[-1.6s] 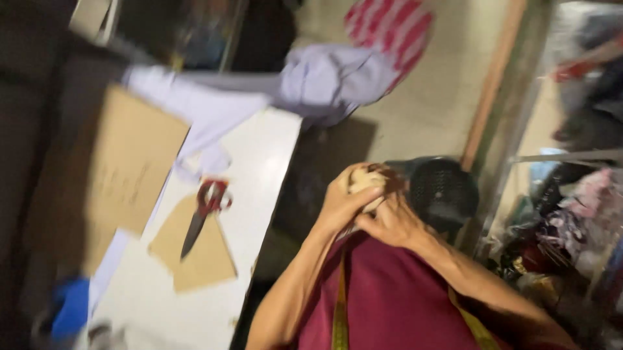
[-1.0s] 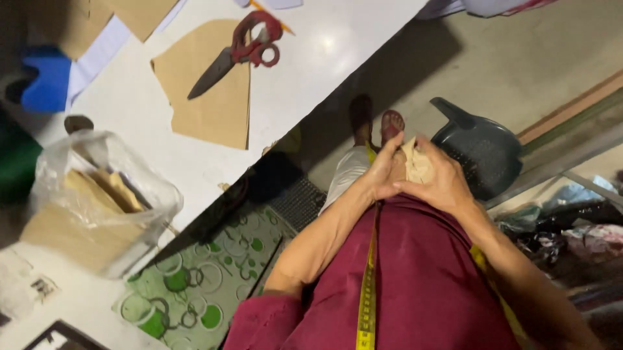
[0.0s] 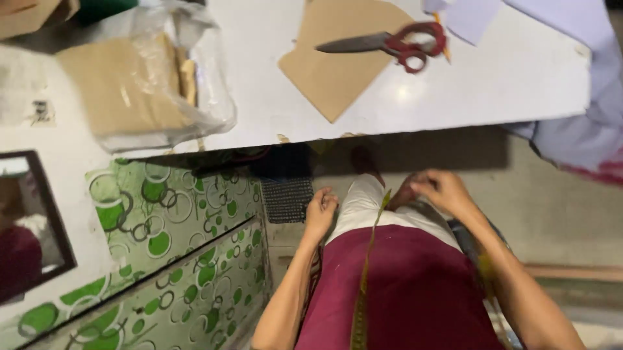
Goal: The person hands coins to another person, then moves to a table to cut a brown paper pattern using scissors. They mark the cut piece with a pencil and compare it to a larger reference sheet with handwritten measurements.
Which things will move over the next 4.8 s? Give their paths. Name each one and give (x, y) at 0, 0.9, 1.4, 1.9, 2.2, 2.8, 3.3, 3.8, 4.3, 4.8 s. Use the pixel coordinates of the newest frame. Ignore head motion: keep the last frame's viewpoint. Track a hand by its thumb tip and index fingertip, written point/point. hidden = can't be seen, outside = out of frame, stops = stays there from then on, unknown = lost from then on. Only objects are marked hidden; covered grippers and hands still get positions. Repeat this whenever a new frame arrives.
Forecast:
red-handled scissors: (389, 43) (388, 31) (395, 33) (407, 50) stops
yellow pencil: (442, 37) (442, 37) (442, 37) (442, 37) (442, 37) (437, 23) (432, 8) (343, 56) (346, 50) (342, 45)
folded brown paper pattern: (339, 60) (339, 60) (339, 60) (301, 42) (292, 43) (287, 52) (313, 47) (310, 19) (285, 11) (290, 15)
left hand: (334, 196)/(330, 189) (287, 108)/(289, 80) (301, 100)/(283, 68) (306, 82)/(277, 51) (297, 90)/(281, 63) (265, 69)/(267, 67) (293, 82)/(289, 48) (256, 28)/(269, 35) (237, 20)/(256, 35) (241, 23)/(260, 37)
right hand: (414, 177)/(421, 173) (384, 45)/(392, 30) (371, 41)/(381, 41) (310, 50)/(312, 57) (273, 70)/(285, 81) (429, 37)/(427, 33) (408, 29)/(405, 29) (309, 44)/(312, 42) (309, 35)/(310, 37) (304, 29)/(305, 32)

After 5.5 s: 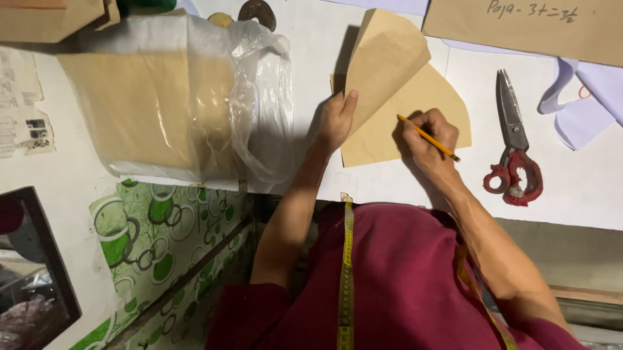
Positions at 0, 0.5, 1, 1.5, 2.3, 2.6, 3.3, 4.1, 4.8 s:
yellow pencil: (428, 138) (437, 132) (443, 141) (450, 131) (455, 150) (459, 151) (460, 154) (462, 155) (449, 152)
folded brown paper pattern: (385, 60) (383, 57) (384, 57) (386, 58) (388, 62) (401, 66) (398, 62) stops
left hand: (357, 84)/(359, 105) (356, 83)/(358, 106) (358, 83)/(359, 106) (358, 83)/(358, 106) (358, 87)/(363, 103) (373, 102)/(367, 111) (362, 103)/(358, 116) stops
right hand: (405, 121)/(408, 123) (415, 117)/(418, 121) (420, 124)/(426, 128) (429, 114)/(434, 119) (421, 135)/(426, 133) (428, 133)/(432, 133) (431, 135)/(435, 135) (431, 137)/(434, 137) (424, 136)/(427, 137)

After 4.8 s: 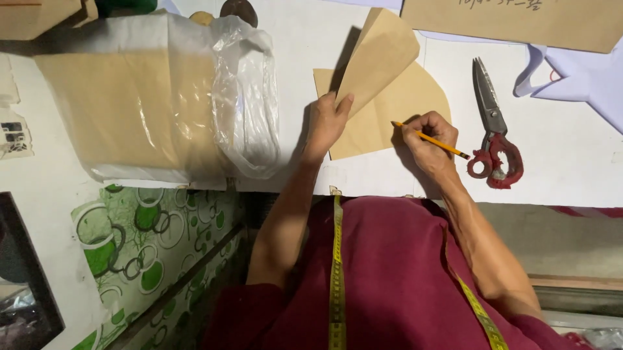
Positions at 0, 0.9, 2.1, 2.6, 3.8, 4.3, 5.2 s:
yellow pencil: (430, 139) (426, 136) (429, 151) (435, 153) (446, 140) (484, 60) (472, 86)
folded brown paper pattern: (378, 56) (380, 56) (379, 60) (380, 59) (380, 61) (368, 56) (309, 83)
cut brown paper pattern piece: (385, 115) (385, 115) (385, 115) (385, 115) (385, 115) (385, 115) (380, 103)
left hand: (346, 95)/(340, 112) (348, 97)/(344, 108) (348, 97)/(342, 108) (349, 98)/(341, 110) (349, 98)/(341, 113) (344, 96)/(331, 116) (323, 131)/(319, 104)
right hand: (406, 127)/(409, 127) (400, 121)/(403, 126) (407, 134)/(411, 137) (412, 137)/(417, 141) (420, 122)/(426, 129) (481, 77)/(497, 77) (421, 125)/(440, 110)

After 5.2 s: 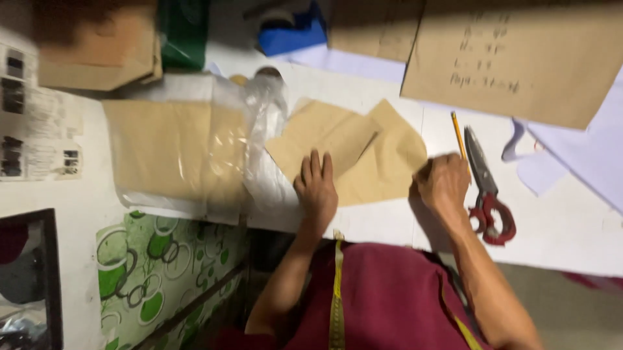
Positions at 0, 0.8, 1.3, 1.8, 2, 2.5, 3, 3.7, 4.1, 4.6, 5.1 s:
folded brown paper pattern: (321, 136) (316, 109) stops
cut brown paper pattern piece: (382, 157) (449, 149) (435, 150) (482, 165) (501, 155) (427, 157) (417, 189) (416, 191) (431, 195) (483, 183) (485, 187)
brown envelope marked G.A.A. S-M: (372, 27) (373, 23) (378, 18) (328, 128) (336, 162) (317, 177) (340, 162) (340, 162) (340, 162) (352, 165) (352, 165)
left hand: (329, 177)/(328, 155) outside outside/(332, 1) (276, 149)/(269, 132) (283, 187)/(278, 176) (345, 184)/(352, 171) (375, 221)/(373, 206) (369, 225)/(373, 213) (382, 215)/(385, 215) (329, 162)/(314, 148) (327, 163)/(308, 140)
right hand: (418, 180)/(436, 167) (483, 191)/(478, 187) (470, 186)/(469, 174) (522, 207)/(527, 199) (550, 211)/(558, 187) (471, 196)/(475, 178) (459, 213)/(463, 213) (460, 212)/(460, 207) (470, 195)/(468, 197) (527, 187)/(541, 195) (529, 196)/(535, 200)

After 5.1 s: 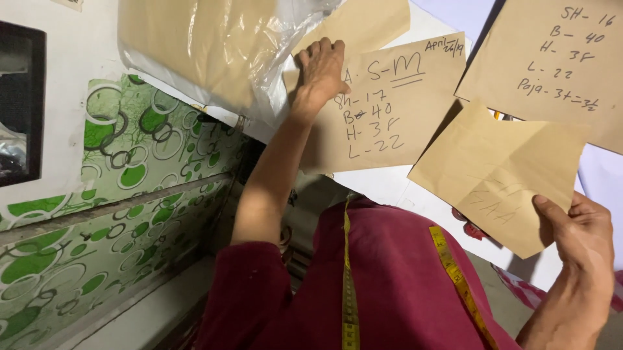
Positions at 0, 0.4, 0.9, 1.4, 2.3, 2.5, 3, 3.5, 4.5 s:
folded brown paper pattern: (362, 25) (362, 25) (362, 25) (362, 25) (362, 25) (362, 25) (362, 25) (357, 30) (463, 71)
cut brown paper pattern piece: (503, 172) (496, 171) (491, 167) (502, 170) (555, 131) (545, 127) (521, 110) (504, 116) (444, 171)
brown envelope marked G.A.A. S-M: (375, 105) (376, 111) (371, 137) (363, 121) (396, 113) stops
left hand: (350, 92)/(340, 57) (334, 84)/(335, 80) (345, 131)/(345, 107) (323, 107)/(341, 91) (517, 102)/(527, 93) (500, 102)/(507, 92) (396, 62)/(386, 40) (342, 82)/(342, 77) (463, 121)/(460, 104)
right hand: (539, 198)/(543, 204) (531, 195)/(544, 210) (528, 192)/(543, 209) (543, 194)/(541, 188) (583, 169)/(581, 156) (578, 163)/(574, 151) (564, 140)/(558, 131) (543, 145)/(542, 143) (471, 96)/(462, 97)

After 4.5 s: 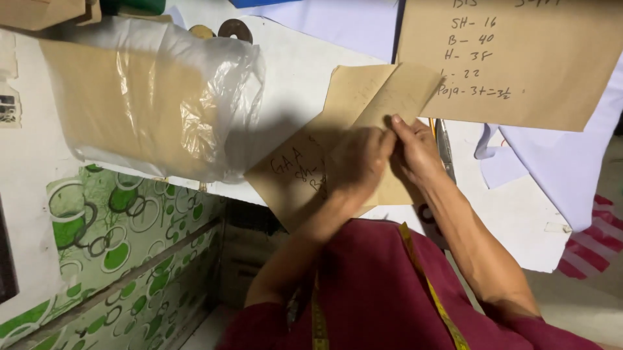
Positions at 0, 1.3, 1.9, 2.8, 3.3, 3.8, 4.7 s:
folded brown paper pattern: (380, 105) (418, 128) (471, 124) (529, 64) (532, 66) (521, 68) (511, 76)
cut brown paper pattern piece: (394, 192) (366, 196) (396, 190) (390, 162) (383, 158) stops
left hand: (394, 147)/(386, 132) (367, 136)/(362, 128) (435, 127)/(422, 137) (333, 142)/(320, 124) (345, 178)/(317, 149) (347, 188)/(321, 167) (350, 177)/(333, 169)
right hand: (395, 122)/(390, 122) (443, 136)/(439, 129) (475, 125)/(465, 124) (537, 84)/(548, 78) (538, 91)/(549, 109) (532, 101)/(539, 107) (515, 114)/(523, 120)

